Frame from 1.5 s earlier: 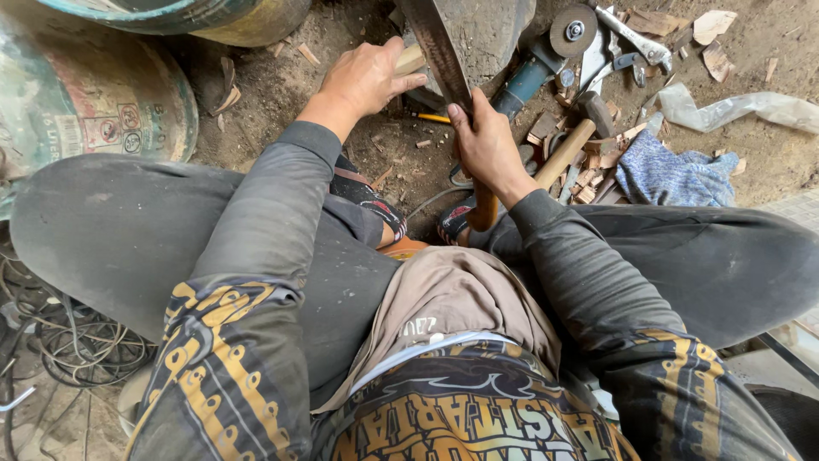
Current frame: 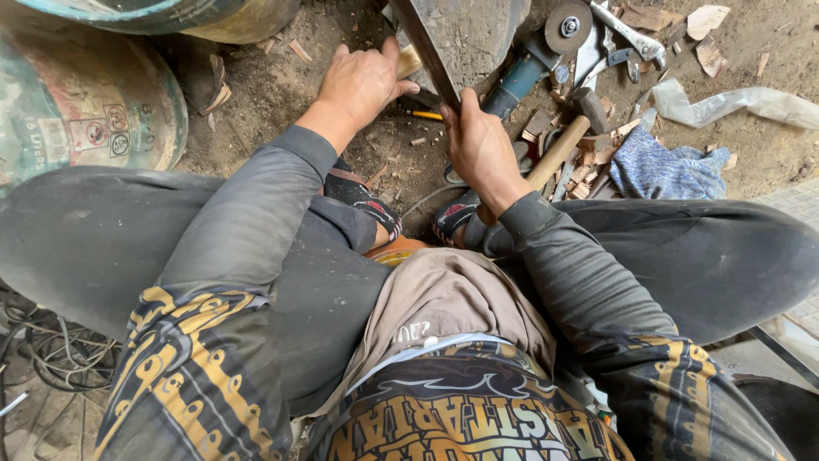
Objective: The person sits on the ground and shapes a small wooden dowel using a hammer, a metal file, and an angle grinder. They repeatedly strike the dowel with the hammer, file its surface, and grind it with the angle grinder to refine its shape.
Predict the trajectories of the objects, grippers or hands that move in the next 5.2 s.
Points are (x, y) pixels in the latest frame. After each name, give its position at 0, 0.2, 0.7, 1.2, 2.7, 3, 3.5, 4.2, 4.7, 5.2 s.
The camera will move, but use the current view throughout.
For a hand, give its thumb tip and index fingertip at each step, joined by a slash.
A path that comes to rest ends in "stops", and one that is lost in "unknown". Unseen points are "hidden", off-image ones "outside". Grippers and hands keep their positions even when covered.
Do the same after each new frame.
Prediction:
machete with wooden handle: (442, 79) (435, 72) (425, 60) (433, 68) (442, 88) (440, 96) (443, 106) (425, 90) (440, 106) (764, 94)
small wooden dowel: (406, 63) (408, 64) (407, 66) (410, 68) (409, 58) (404, 69) (405, 63) (408, 71) (409, 72) (434, 46)
left hand: (416, 90)/(386, 49) (416, 90)/(387, 54) (418, 93)/(388, 59) (418, 95)/(388, 64) (382, 84)/(385, 58) (384, 84)/(382, 62) (389, 80)/(384, 57) (391, 86)/(389, 67) (389, 85)/(384, 64) (439, 62)/(425, 24)
right hand: (444, 106)/(464, 109) (444, 105)/(462, 110) (447, 111)/(464, 113) (447, 114)/(459, 116) (445, 117)/(460, 118) (454, 123)/(460, 116) (443, 108)/(452, 109) (443, 119)/(458, 120) (450, 111)/(455, 129) (716, 85)/(713, 76)

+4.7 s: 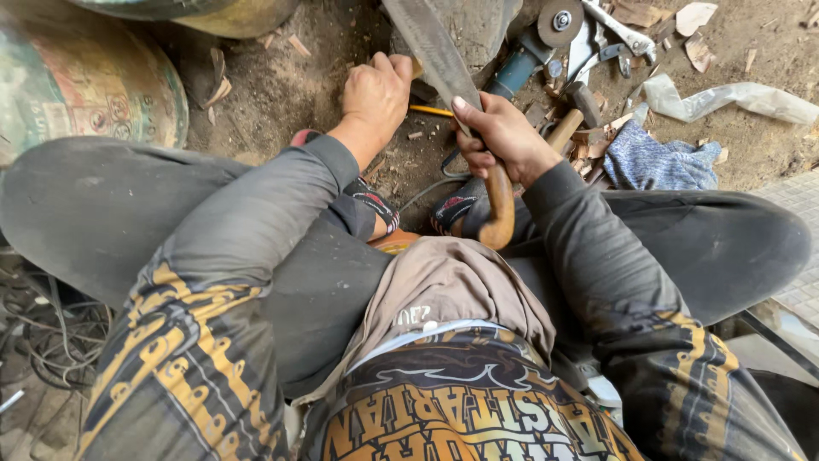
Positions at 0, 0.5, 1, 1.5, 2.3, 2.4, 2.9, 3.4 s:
machete with wooden handle: (454, 85) (765, 83) (675, 150) (687, 146) (687, 146) (687, 146) (687, 146) hidden
small wooden dowel: (412, 68) (438, 40) (474, 24) (480, 25) (473, 29) (474, 28) (466, 30) (484, 31)
hammer with wooden handle: (567, 128) (567, 128) (567, 128) (586, 118) (478, 81) (462, 52) (452, 64) (443, 43)
left hand: (392, 81)/(388, 59) (444, 56)/(430, 17) (500, 45)/outside (507, 44)/(484, 13) (490, 26)/(477, 20) (492, 28)/(477, 25) (493, 29)/(471, 11) (493, 33)/(477, 32)
right hand: (454, 103)/(460, 122) (716, 79)/(712, 71) (585, 127)/(633, 138) (571, 95)/(567, 98) (513, 91)/(518, 81) (520, 79)/(525, 72) (494, 95)/(503, 98) (516, 73)/(527, 75)

